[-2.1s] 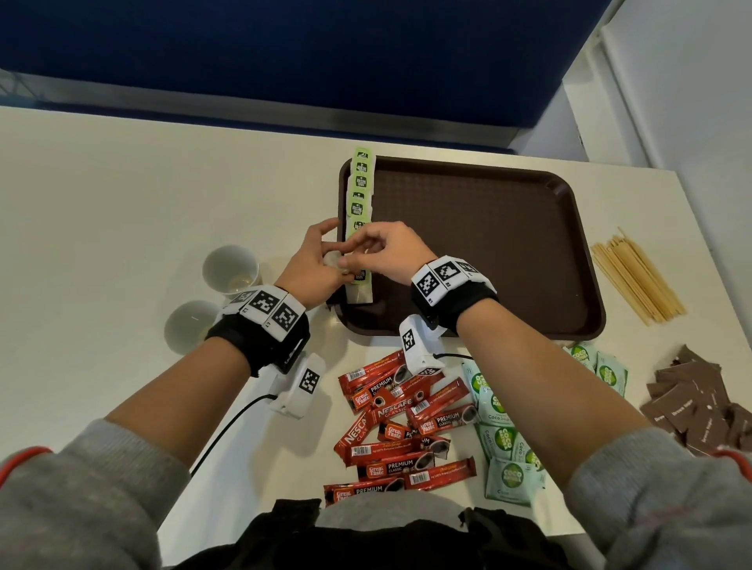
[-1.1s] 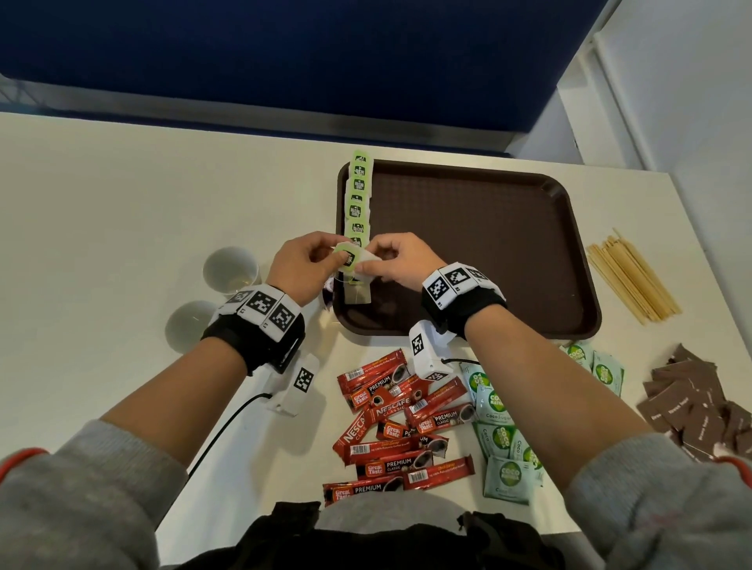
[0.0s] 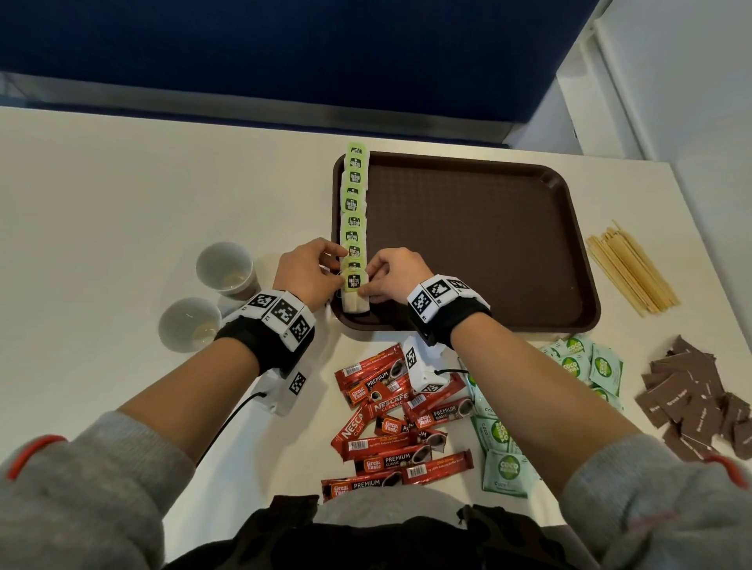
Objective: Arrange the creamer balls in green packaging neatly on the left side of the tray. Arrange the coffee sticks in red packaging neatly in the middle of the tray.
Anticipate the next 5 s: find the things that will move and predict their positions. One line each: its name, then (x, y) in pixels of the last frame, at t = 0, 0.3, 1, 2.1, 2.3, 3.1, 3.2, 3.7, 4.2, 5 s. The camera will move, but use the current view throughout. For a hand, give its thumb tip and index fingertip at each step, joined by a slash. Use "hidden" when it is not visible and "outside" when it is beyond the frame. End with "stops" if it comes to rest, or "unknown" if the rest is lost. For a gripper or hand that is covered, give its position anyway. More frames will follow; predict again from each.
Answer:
bunch of mixed red coffee sticks: (394, 395) (394, 395) (394, 395) (398, 367) (399, 364) (389, 286) (388, 273) (377, 238) (384, 217) (360, 193)
red Premium coffee stick: hidden hidden hidden hidden hidden hidden hidden (401, 225) (411, 199) (403, 202)
left hand: (343, 276)/(344, 254) (344, 277)/(344, 255) (348, 274)/(343, 250) (389, 375)/(373, 346) (381, 364)/(373, 350) (373, 278)/(363, 278) (379, 276)/(370, 269) (380, 242)/(384, 244) (405, 223)/(394, 211) (391, 189)/(384, 198)
right hand: (360, 294)/(367, 279) (362, 294)/(369, 270) (368, 288)/(375, 268) (416, 400)/(410, 359) (413, 383)/(411, 357) (417, 288)/(398, 278) (412, 274)/(393, 264) (383, 238)/(379, 217) (391, 208)/(380, 199) (406, 204)/(395, 190)

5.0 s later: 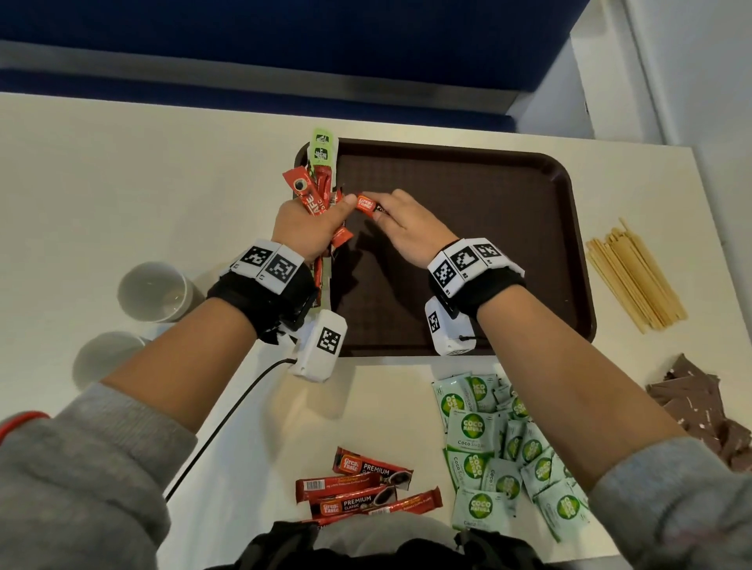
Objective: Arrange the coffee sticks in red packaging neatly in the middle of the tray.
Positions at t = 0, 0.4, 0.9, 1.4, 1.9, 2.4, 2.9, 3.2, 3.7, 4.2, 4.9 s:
bunch of mixed red coffee sticks: (316, 200) (308, 192) (311, 184) (310, 176) (306, 171) (308, 171) (311, 172) (305, 171) (305, 169) (301, 170) (293, 174)
red Premium coffee stick: (371, 207) (371, 210) (372, 202) (370, 189) (364, 159) (363, 156) (358, 152) stops
red Premium coffee stick: hidden hidden hidden hidden hidden hidden hidden hidden (353, 167) (357, 189) (366, 182)
left hand: (356, 193)/(347, 204) (343, 199)/(333, 195) (346, 191)/(333, 192) (347, 181)/(334, 181) (348, 176)/(334, 176) (350, 177)/(336, 180) (344, 171)/(338, 177) (332, 163)/(338, 177) (337, 159)/(336, 170) (341, 176)/(327, 172) (329, 177)/(322, 171)
right hand: (374, 209)/(364, 190) (369, 222)/(363, 193) (391, 201)/(386, 193) (378, 197)/(377, 183) (377, 164)/(375, 152) (377, 161)/(376, 149) (344, 150)/(349, 162) (331, 191)/(327, 186) (349, 184)/(357, 170) (355, 184)/(346, 181) (374, 186)/(374, 176)

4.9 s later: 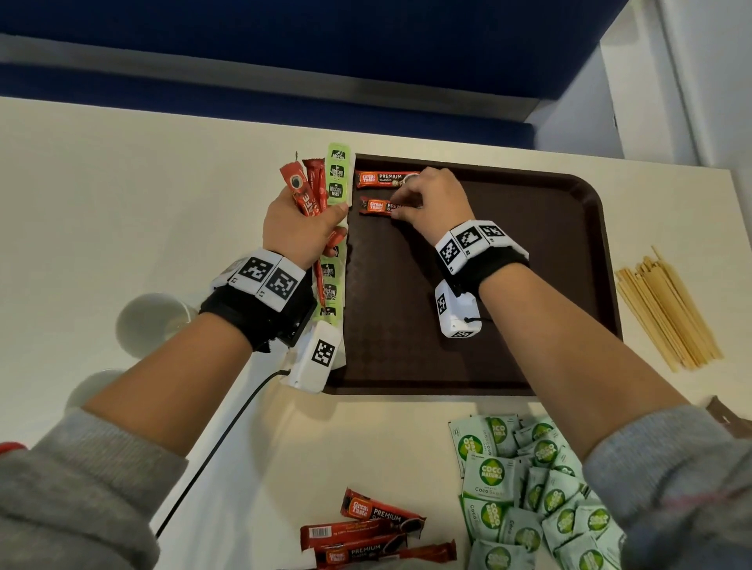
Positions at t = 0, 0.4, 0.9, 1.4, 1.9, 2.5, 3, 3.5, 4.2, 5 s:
bunch of mixed red coffee sticks: (308, 195) (309, 195) (309, 195) (320, 196) (287, 179) (316, 192) (338, 201) (322, 197) (326, 197) (331, 203)
red Nescafe coffee stick: hidden hidden hidden hidden (343, 268) (389, 226) (385, 201) (398, 223) (387, 214) (383, 210)
left hand: (347, 200)/(338, 193) (346, 201)/(337, 195) (347, 200)/(337, 196) (358, 194)/(348, 197) (324, 167)/(320, 178) (347, 202)/(337, 194) (369, 212)/(346, 190) (347, 210)/(331, 199) (351, 207)/(332, 194) (372, 219)/(343, 203)
right hand: (393, 207)/(392, 196) (388, 201)/(386, 190) (394, 192)/(387, 181) (352, 187)/(361, 200) (329, 267)/(343, 262) (375, 242)/(378, 197) (387, 180)/(397, 183) (404, 216)/(413, 210) (395, 214)/(395, 205) (373, 184)/(381, 190)

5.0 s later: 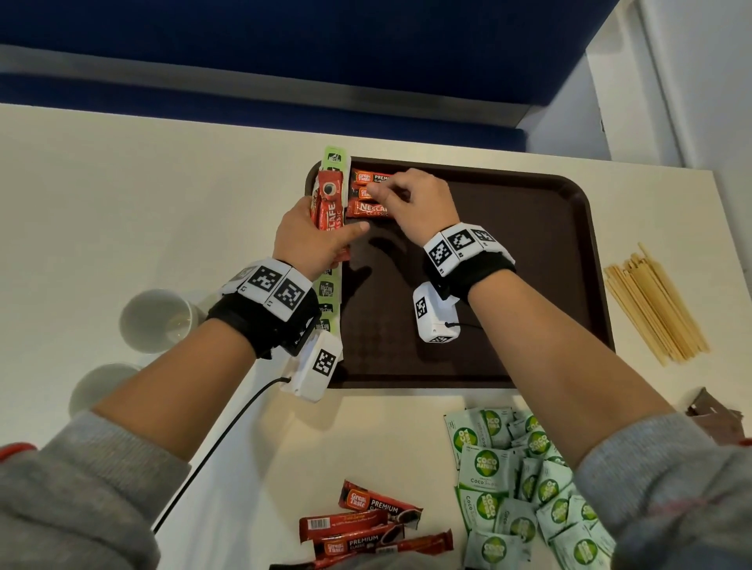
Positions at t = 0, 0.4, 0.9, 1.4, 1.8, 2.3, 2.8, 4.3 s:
bunch of mixed red coffee sticks: (328, 203) (331, 207) (311, 197) (307, 198) (309, 200) (310, 200) (316, 201) (315, 213)
red Nescafe coffee stick: (331, 207) (351, 217) (363, 216) (384, 237) (381, 234) (379, 229) stops
left hand: (367, 218)/(339, 203) (380, 234)/(345, 209) (355, 212)/(327, 199) (343, 211)/(318, 206) (344, 212)/(319, 206) (344, 213)/(320, 206) (346, 205)/(327, 206) (348, 224)/(344, 221)
right hand: (368, 185)/(375, 191) (344, 203)/(350, 176) (383, 212)/(380, 199) (400, 237)/(396, 228) (392, 232)/(391, 214) (383, 226)/(380, 212) (383, 225)/(383, 213) (381, 242)/(376, 223)

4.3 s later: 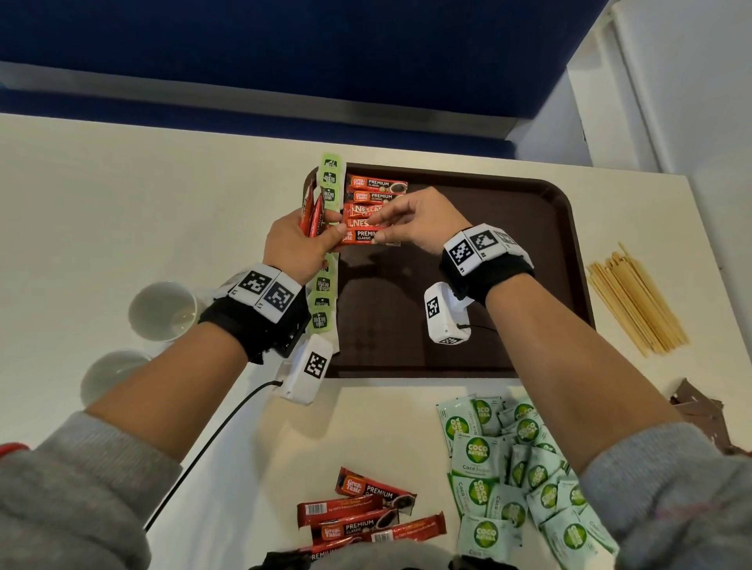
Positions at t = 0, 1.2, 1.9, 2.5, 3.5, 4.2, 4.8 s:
bunch of mixed red coffee sticks: (313, 212) (309, 212) (318, 216) (336, 228) hidden hidden hidden
red Premium coffee stick: hidden hidden hidden (351, 224) (373, 263) (373, 258) (373, 255)
red Premium coffee stick: hidden hidden hidden hidden (309, 216) (312, 219) (326, 226)
left hand: (343, 222)/(340, 220) (341, 214)/(335, 215) (344, 210)/(343, 226) (369, 237)/(358, 249) (332, 221)/(336, 223) (338, 224)/(340, 228) (341, 223)/(349, 239)
right hand: (374, 239)/(369, 222) (378, 247)/(375, 231) (364, 217)/(369, 210) (347, 229)/(350, 220) (391, 265)/(386, 253) (376, 265)/(371, 251) (368, 254)/(368, 232)

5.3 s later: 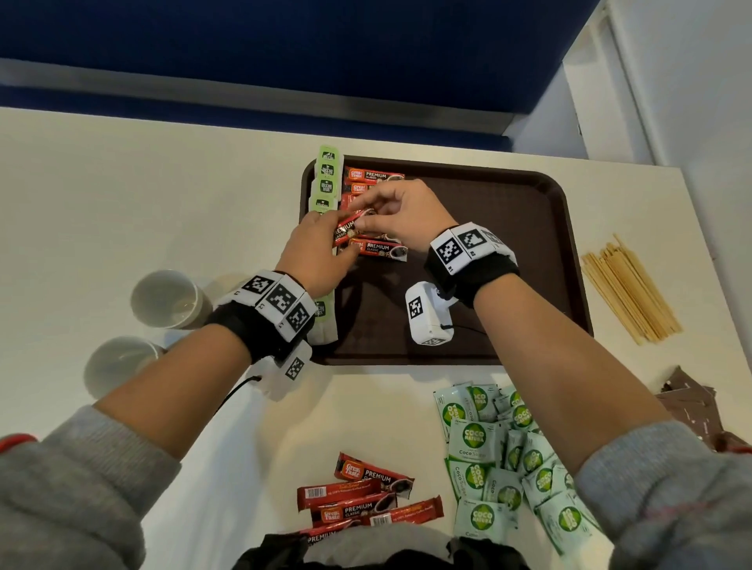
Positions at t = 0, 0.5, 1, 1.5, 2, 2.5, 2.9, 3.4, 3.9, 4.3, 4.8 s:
red Premium coffee stick: (349, 226) (367, 255) (373, 266) (374, 263) stops
bunch of red Premium coffee sticks: (362, 495) (362, 495) (362, 495) (362, 495) (362, 495) (362, 495) (362, 495) (366, 480) (378, 440) (363, 372) (322, 284)
left hand: (358, 242)/(348, 209) (358, 253)/(350, 226) (365, 266)/(364, 252) (368, 290)/(368, 257) (370, 296)/(368, 257) (377, 314)/(372, 291) (377, 448)/(378, 398) (342, 544)/(371, 454) (370, 475)/(363, 446) (359, 408)/(350, 396) (347, 290)/(344, 292)
right hand: (355, 224)/(351, 208) (379, 259)/(375, 247) (385, 269)/(383, 259) (386, 250)/(384, 239) (388, 247)/(378, 238) (389, 278)/(386, 260) (390, 407)/(389, 382) (402, 534)/(389, 466) (390, 475)/(385, 451) (393, 397)/(390, 378) (368, 300)/(361, 279)

